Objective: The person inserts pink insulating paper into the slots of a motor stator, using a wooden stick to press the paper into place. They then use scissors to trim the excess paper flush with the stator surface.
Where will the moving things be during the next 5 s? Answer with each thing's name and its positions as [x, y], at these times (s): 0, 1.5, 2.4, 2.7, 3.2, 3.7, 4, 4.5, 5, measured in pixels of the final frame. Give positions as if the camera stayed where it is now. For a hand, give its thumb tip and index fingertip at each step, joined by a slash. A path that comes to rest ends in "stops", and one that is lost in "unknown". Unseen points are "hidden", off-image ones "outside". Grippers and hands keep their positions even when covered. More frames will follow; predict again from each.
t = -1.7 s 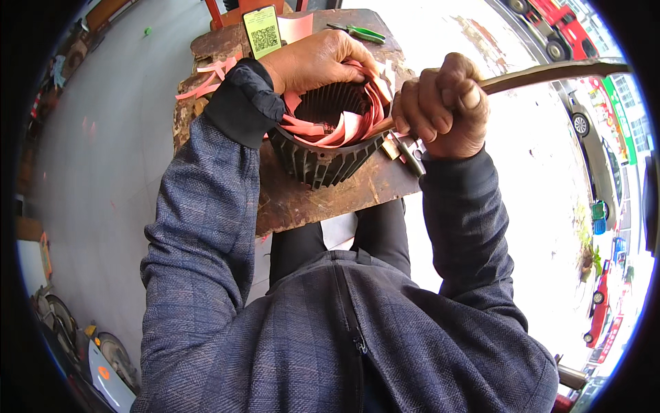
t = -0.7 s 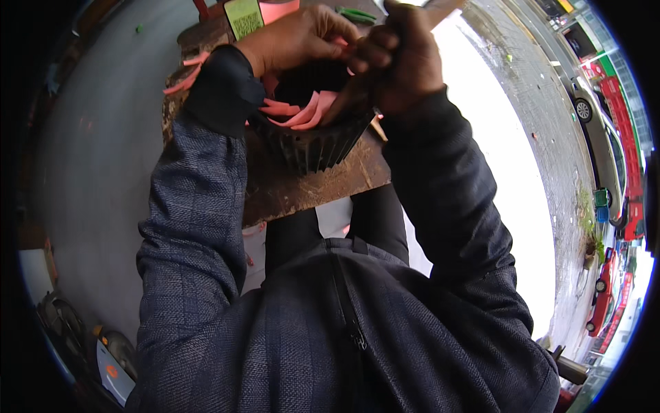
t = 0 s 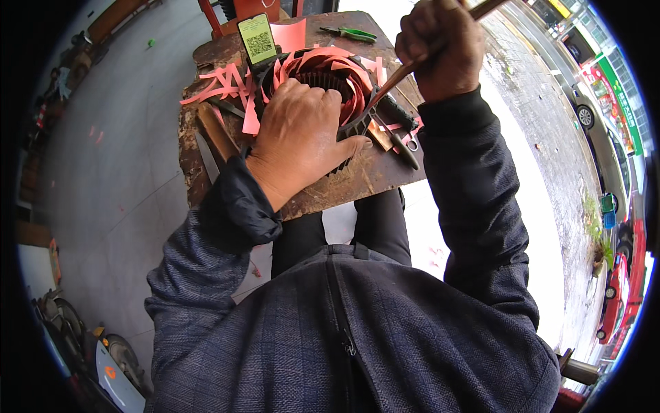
flat wooden stick: [438, 46] [425, 77] [429, 106] [412, 53] [485, 37] [438, 47] [443, 44] [449, 27] [441, 24]
left hand: [360, 141]/[331, 109] [339, 145]/[313, 117] [341, 134]/[311, 117] [337, 130]/[313, 112] [346, 140]/[320, 107] [360, 145]/[321, 116] stops
right hand: outside [406, 70]/[359, 81] [451, 66]/[404, 96] [406, 29]/[389, 53] [503, 10]/[456, 1] [459, 4]/[429, 12] [488, 6]/[446, 3] outside outside

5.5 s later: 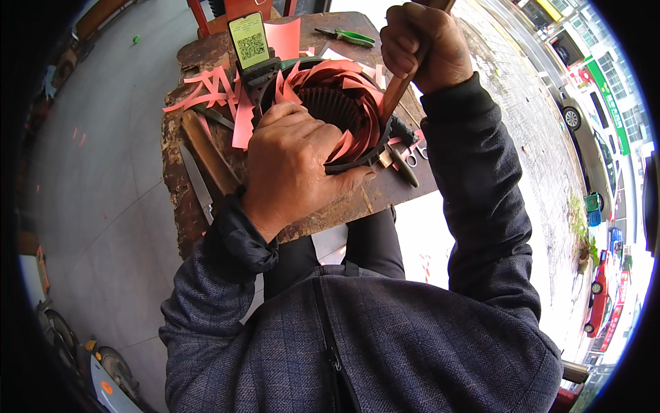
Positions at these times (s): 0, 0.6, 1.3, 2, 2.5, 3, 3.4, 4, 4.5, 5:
flat wooden stick: [415, 56] [435, 69] [366, 79] [357, 48] [300, 40] [260, 57] [265, 46] [199, 64] [180, 39] [296, 12]
left hand: [365, 170]/[331, 149] [369, 167]/[332, 148] [362, 161]/[335, 123] [347, 157]/[269, 95] [345, 147]/[265, 89] [308, 122]/[270, 96] [312, 126]/[268, 98] [323, 108]/[272, 90] [315, 103]/[277, 80] [296, 113]/[268, 88]
right hand: [402, 9]/outside [468, 29]/[426, 44] [384, 20]/[338, 43] [267, 51]/[270, 92] [231, 43]/[235, 66] [223, 37]/[236, 54] [232, 25]/[237, 37] [194, 69]/[194, 58] [170, 56]/[197, 37] [265, 2]/[286, 13]

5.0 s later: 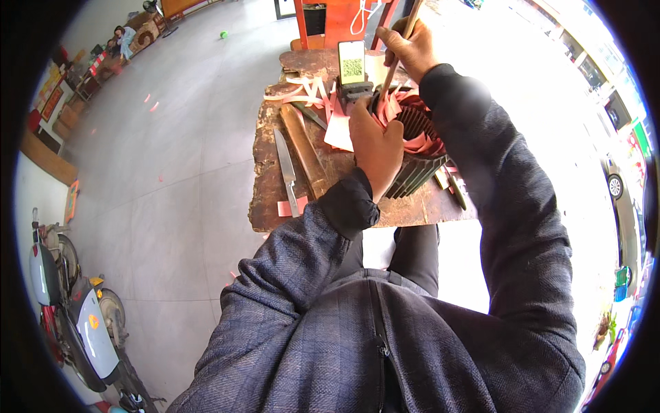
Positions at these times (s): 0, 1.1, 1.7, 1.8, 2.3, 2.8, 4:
flat wooden stick: [400, 50] [487, 62] [419, 45] [413, 46] [461, 60] [508, 79] [466, 148]
left hand: [390, 122]/[372, 99] [384, 101]/[376, 83] [402, 110]/[369, 82] [396, 109]/[368, 84] [386, 103]/[371, 81] [383, 102]/[385, 86] [404, 91]/[397, 87]
right hand: [381, 37]/[393, 49] [407, 76]/[413, 74] [394, 32]/[397, 36] [384, 41]/[385, 41] [415, 60]/[419, 65] [442, 67]/[440, 70] [464, 182]/[464, 167]

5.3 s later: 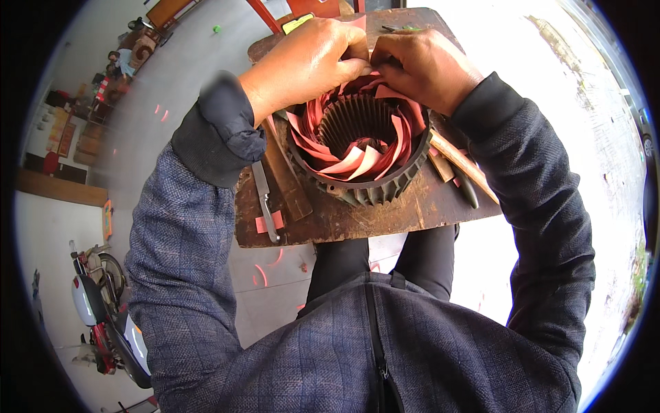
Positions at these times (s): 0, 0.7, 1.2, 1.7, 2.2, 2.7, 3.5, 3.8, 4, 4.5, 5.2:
finned motor stator with pink insulating paper: [357, 139] [357, 139] [357, 139] [357, 139] [357, 139] [357, 139] [360, 154] [355, 156] stops
left hand: [360, 67]/[355, 61] [373, 73]/[377, 65] [377, 72]/[380, 64] [393, 84]/[406, 72] [404, 83]/[417, 69] [361, 53]/[381, 51] [286, 106]/[306, 91] [364, 84]/[363, 67] [371, 85]/[375, 77] [362, 98]/[374, 85] [386, 95]/[389, 82]
right hand: [382, 69]/[381, 60] [399, 78]/[402, 72] [385, 85]/[398, 75] [424, 96]/[428, 90] [415, 96]/[404, 80] [455, 112]/[455, 95] [419, 66]/[400, 57] [410, 96]/[406, 85] [401, 92]/[399, 80] [397, 86]/[405, 84] [404, 101]/[409, 91]

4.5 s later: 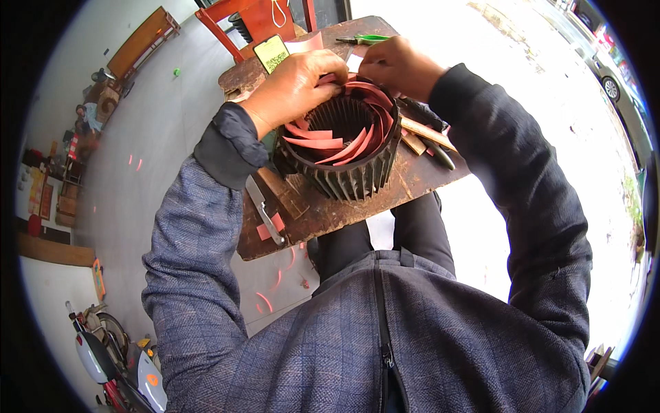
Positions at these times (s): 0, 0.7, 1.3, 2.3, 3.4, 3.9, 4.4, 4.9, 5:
left hand: [337, 89]/[345, 77] [356, 84]/[356, 73] [317, 65]/[334, 79] [352, 74]/[360, 63] [345, 74]/[347, 68] [366, 77]/[367, 68] [365, 77]/[369, 67] [338, 54]/[348, 52] [334, 53]/[352, 63]
right hand: [363, 75]/[369, 73] [371, 86]/[373, 79] [415, 101]/[393, 84] [373, 76]/[375, 70] [363, 76]/[363, 68] [382, 88]/[390, 81] [375, 81]/[384, 74] [414, 73]/[415, 65] [403, 89]/[405, 76]

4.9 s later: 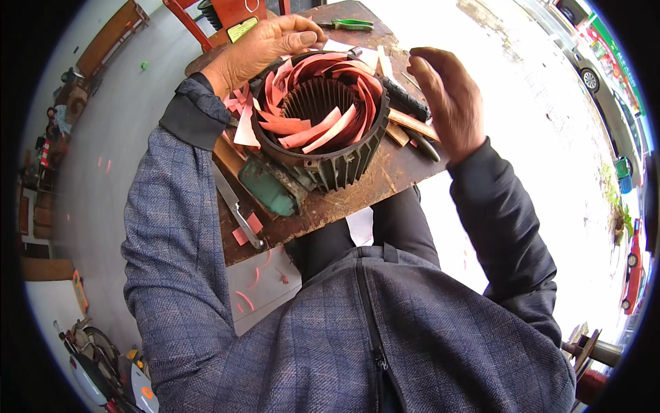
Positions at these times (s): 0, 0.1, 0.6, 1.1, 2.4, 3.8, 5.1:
left hand: [320, 39]/[330, 37] [316, 38]/[334, 50] [258, 37]/[285, 54] [316, 51]/[321, 42] [331, 61]/[339, 53] [306, 58]/[307, 50] [323, 59]/[328, 50]
right hand: [409, 63]/[408, 54] [397, 80]/[395, 65] [377, 37]/[345, 41] [343, 60]/[348, 54] [357, 69]/[361, 67] [323, 57]/[330, 50] [344, 57]/[354, 61]

